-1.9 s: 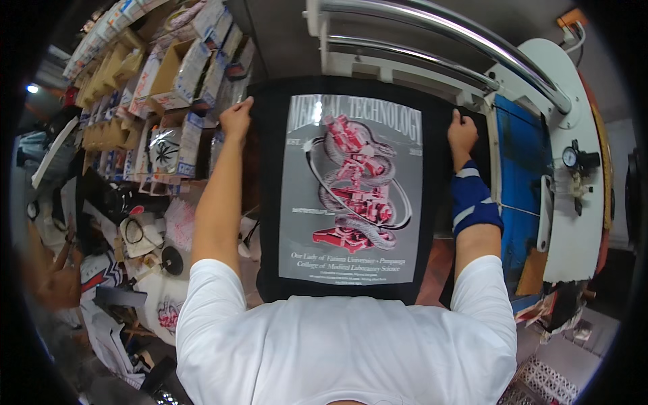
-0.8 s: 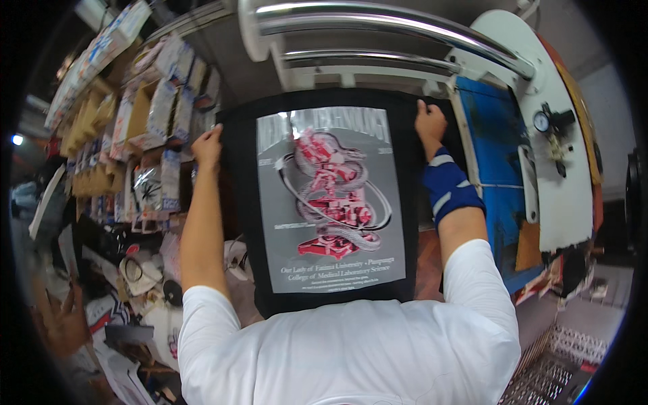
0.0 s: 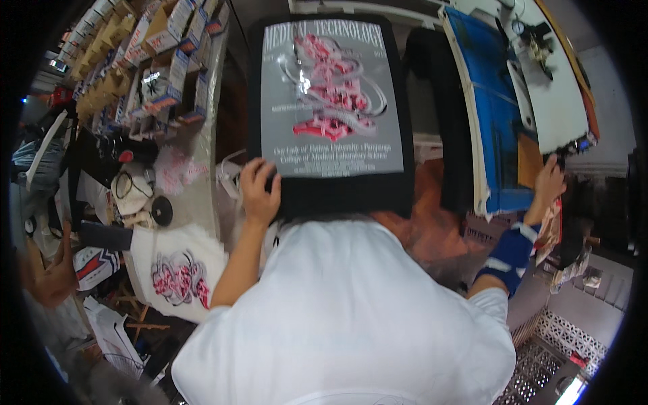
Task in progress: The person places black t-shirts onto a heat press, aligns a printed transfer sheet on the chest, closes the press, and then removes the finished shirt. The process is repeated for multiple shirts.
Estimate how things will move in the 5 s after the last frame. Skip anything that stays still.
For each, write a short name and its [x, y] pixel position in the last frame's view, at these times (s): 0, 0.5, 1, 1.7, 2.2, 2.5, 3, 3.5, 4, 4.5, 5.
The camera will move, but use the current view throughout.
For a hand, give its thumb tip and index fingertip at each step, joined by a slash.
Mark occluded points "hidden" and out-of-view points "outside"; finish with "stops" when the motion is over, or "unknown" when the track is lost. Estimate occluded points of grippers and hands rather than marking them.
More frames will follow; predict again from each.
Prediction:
black t-shirt with Medical Technology print: [446, 111] [446, 111] [446, 111] [446, 111] [446, 111] [496, 114] [493, 191] [464, 282] [471, 253] [487, 218] [464, 110]
blue and white heat press head: [516, 101] [498, 94] [391, 85] [334, 90] [324, 71] stops
left hand: [276, 176]/[271, 165] [279, 169]/[275, 162] [235, 207]/[226, 201] [311, 267]/[309, 263] [425, 186]/[426, 180] [478, 170]/[475, 159] [534, 231]/[532, 213] [474, 283]/[485, 271] [439, 284]/[434, 273] [462, 261]/[460, 248] [427, 8]/[417, 1]
right hand: [550, 155]/[552, 162] [519, 134]/[534, 143] [410, 138]/[489, 97] [296, 137]/[350, 69] [448, 207]/[451, 195] [525, 161]/[527, 156] [570, 217]/[553, 220] [494, 324]/[497, 314] [539, 259]/[538, 253] [562, 210]/[563, 205] [540, 68]/[538, 66]

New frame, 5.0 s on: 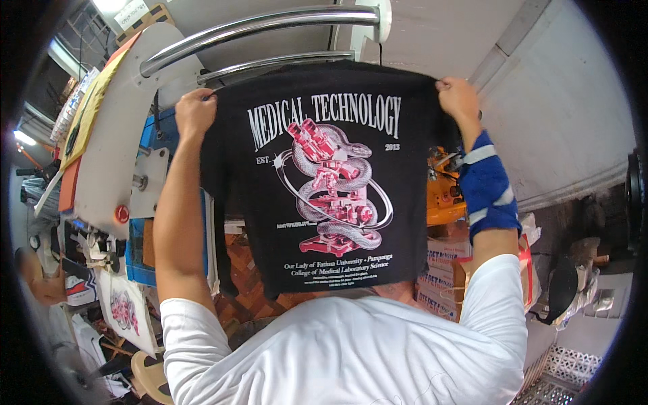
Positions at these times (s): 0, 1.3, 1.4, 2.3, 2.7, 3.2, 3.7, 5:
black t-shirt with Medical Technology print: [329, 182] [330, 202] [331, 202] [337, 218] stops
blue and white heat press head: [127, 172] [127, 172] [127, 172] [127, 172] [148, 193] [151, 186] [151, 189] [322, 167]
left hand: [214, 96]/[210, 92] [254, 111]/[250, 113] [256, 110]/[252, 111] [202, 285]/[199, 274] [123, 241]/[112, 235] [142, 236]/[127, 221] [134, 238]/[117, 225] [157, 292]/[169, 286]
right hand: [438, 84]/[439, 83] [399, 103]/[404, 106] [400, 101]/[404, 105] [442, 246]/[449, 241] [327, 283]/[344, 257] [340, 269]/[348, 247] [383, 336]/[385, 331] [405, 201]/[458, 191]

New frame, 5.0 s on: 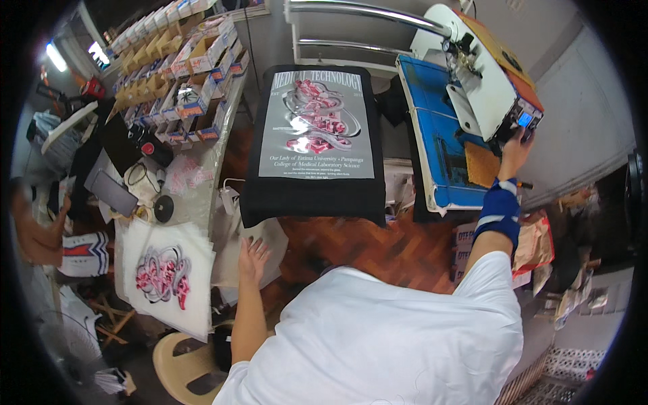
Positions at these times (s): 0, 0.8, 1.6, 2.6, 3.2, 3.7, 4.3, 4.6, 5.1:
black t-shirt with large transfer film: [316, 137] [306, 142] [233, 259] outside outside stops
plain black t-shirt: [237, 354] [237, 354] [237, 354] [237, 354] [238, 351] [237, 365] [278, 323] [346, 312] [375, 278]
left hand: [243, 239]/[253, 236] [215, 215]/[219, 219] [193, 394]/[180, 371] outside [257, 360]/[256, 367] [255, 360]/[258, 352] [283, 338]/[277, 332] [327, 318]/[321, 311] [252, 295]/[246, 294]
right hand: [523, 126]/[534, 128] [383, 198]/[382, 199] [411, 123]/[392, 33] [277, 339]/[272, 333] [332, 278]/[333, 276] [279, 328]/[287, 330] [310, 314]/[307, 312] [363, 291]/[382, 281] [395, 258]/[396, 255]

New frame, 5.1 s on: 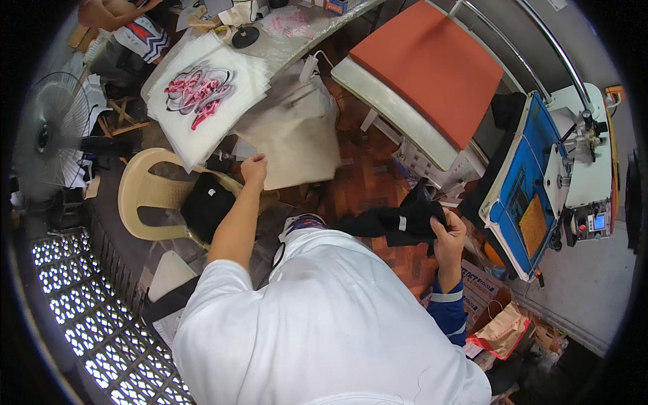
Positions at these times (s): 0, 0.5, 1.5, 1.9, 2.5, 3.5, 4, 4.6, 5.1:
plain black t-shirt: [400, 221] [392, 171] [375, 116] [439, 30] [431, 79] [436, 67] [432, 66] [435, 76] [429, 80]
thin beige paper sheet: [292, 140] [284, 94] [284, 94] hidden hidden hidden hidden hidden hidden
left hand: [267, 161]/[263, 156] [361, 170]/[363, 159] [301, 52]/[304, 50] outside outside [374, 67]/[376, 62] [329, 53]/[332, 59] [332, 50]/[337, 55] [346, 64]/[347, 78]
right hand: [427, 221]/[429, 219] [414, 184]/[428, 191] [449, 217]/[452, 209] [552, 143]/[553, 144] [516, 89]/[516, 93] [464, 171]/[472, 177] [469, 171]/[466, 170] [470, 177]/[466, 176] [467, 159]/[449, 156]

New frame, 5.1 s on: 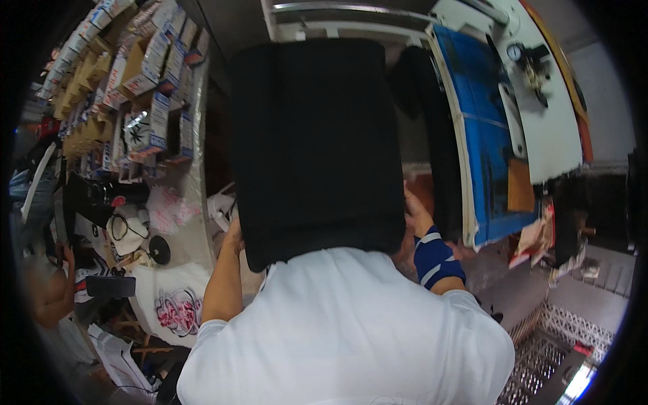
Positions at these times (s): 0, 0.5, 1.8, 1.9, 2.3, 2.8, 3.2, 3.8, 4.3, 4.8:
plain black t-shirt: [316, 152] [311, 142] [310, 138] [311, 138] [317, 143] [317, 142] [318, 141] [318, 153] [313, 153] [321, 161]
left hand: [241, 199]/[253, 199] [215, 93]/[230, 99] [206, 95]/[216, 93] [210, 96]/[217, 93] [218, 93]/[226, 90] [218, 89]/[225, 89] [233, 176]/[242, 180] [228, 207]/[232, 210] [227, 232]/[231, 228] [221, 232]/[224, 224]
right hand: [405, 176]/[387, 181] [401, 78]/[408, 86] [406, 77]/[403, 79] [409, 84]/[410, 88] [415, 83]/[411, 86] [417, 85]/[411, 87] [407, 161]/[398, 168] [411, 176]/[403, 176] [423, 201]/[417, 200] [418, 204]/[414, 203]

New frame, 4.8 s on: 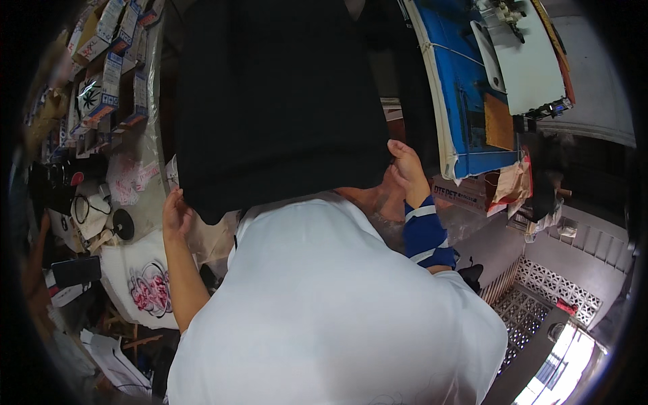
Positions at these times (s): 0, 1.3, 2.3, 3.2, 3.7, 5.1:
left hand: [180, 190]/[183, 181] [144, 145]/[140, 133] [299, 0]/outside [296, 41]/[291, 23] stops
right hand: [390, 141]/[385, 141] [350, 198]/[355, 201] [318, 14]/[322, 12] [312, 38]/[319, 22] [313, 36]/[318, 23] [368, 21]/[361, 20]

